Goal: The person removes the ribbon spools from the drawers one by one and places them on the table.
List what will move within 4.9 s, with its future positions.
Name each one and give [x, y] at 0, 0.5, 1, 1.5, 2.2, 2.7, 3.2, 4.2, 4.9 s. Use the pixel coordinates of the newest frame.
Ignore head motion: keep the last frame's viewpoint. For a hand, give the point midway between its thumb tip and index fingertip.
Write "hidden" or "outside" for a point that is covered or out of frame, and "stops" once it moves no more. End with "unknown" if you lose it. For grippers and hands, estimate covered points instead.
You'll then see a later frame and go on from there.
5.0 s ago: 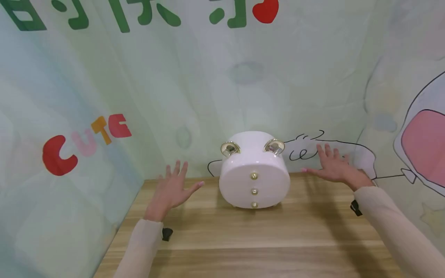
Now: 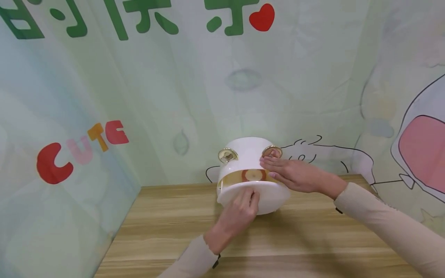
white arch-front drawer with gold knob: [255, 188] [255, 195] [256, 204] [258, 209] stops
pink ribbon spool: [254, 176] [255, 182] [256, 189] [257, 193] stops
left hand: [246, 194] [248, 202] [249, 212] [250, 217] [250, 219] [250, 214] [239, 193] [251, 192] [255, 197]

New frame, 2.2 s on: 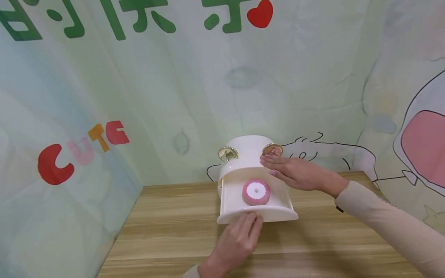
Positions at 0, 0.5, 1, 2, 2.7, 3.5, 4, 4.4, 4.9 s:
pink ribbon spool: [257, 192] [257, 192] [257, 192] [258, 193] [259, 194] [259, 194] [258, 193] [256, 192] [247, 185]
left hand: [250, 218] [250, 213] [239, 192] [251, 191] [256, 196] [257, 195] [256, 196] [255, 194] [246, 186]

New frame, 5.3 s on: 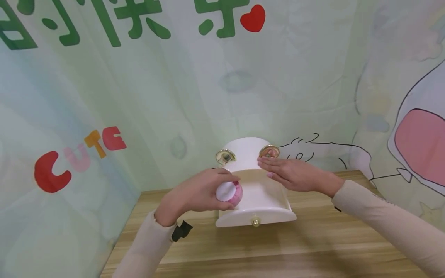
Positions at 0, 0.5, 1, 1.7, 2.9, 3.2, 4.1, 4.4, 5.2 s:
pink ribbon spool: [229, 193] [208, 196] [198, 199] [198, 205] [202, 212] stops
left hand: [228, 194] [209, 196] [198, 198] [196, 206] [200, 212] [199, 212] [199, 207] [196, 201] [200, 199]

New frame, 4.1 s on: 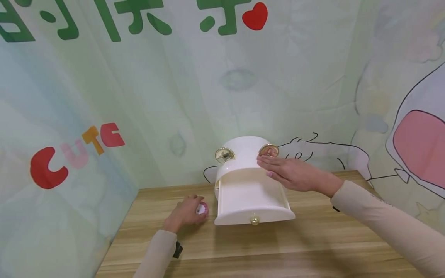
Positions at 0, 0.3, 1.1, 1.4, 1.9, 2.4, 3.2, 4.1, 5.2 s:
white arch-front drawer with gold knob: [254, 209] [254, 209] [254, 209] [254, 209] [254, 209] [255, 209] [255, 204] [251, 189] [255, 179]
left hand: [197, 206] [194, 200] [199, 197] [214, 206] [233, 219] [250, 222] [249, 214] [247, 196] [245, 181]

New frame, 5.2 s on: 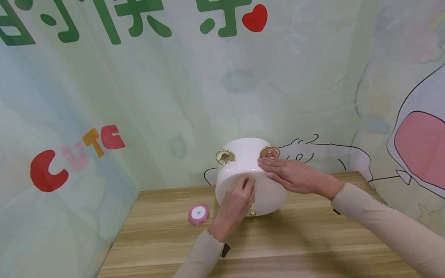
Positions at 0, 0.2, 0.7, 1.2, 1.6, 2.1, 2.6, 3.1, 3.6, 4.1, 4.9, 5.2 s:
white rectangular drawer with gold knob: [257, 199] [257, 199] [257, 199] [257, 199] [254, 199] [253, 199] [253, 200] [253, 204] [254, 213] [255, 217] [256, 222] [257, 223]
cream ribbon spool: hidden hidden hidden hidden hidden hidden hidden hidden [251, 201] [251, 202] [251, 208] [255, 210]
left hand: [246, 183] [246, 183] [246, 183] [246, 193] [247, 200] [246, 199] [245, 197] [245, 204] [248, 218] [248, 225] [250, 232] [255, 232]

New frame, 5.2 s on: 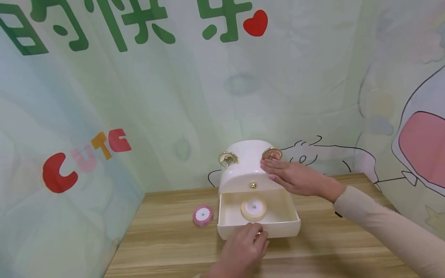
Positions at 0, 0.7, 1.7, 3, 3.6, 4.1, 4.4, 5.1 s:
cream ribbon spool: [254, 208] [254, 208] [259, 210] [258, 211] [243, 204] [220, 196] [208, 197] [198, 222]
left hand: [257, 233] [253, 212] [253, 212] [251, 212] [238, 208] [216, 198] [205, 198] [194, 222]

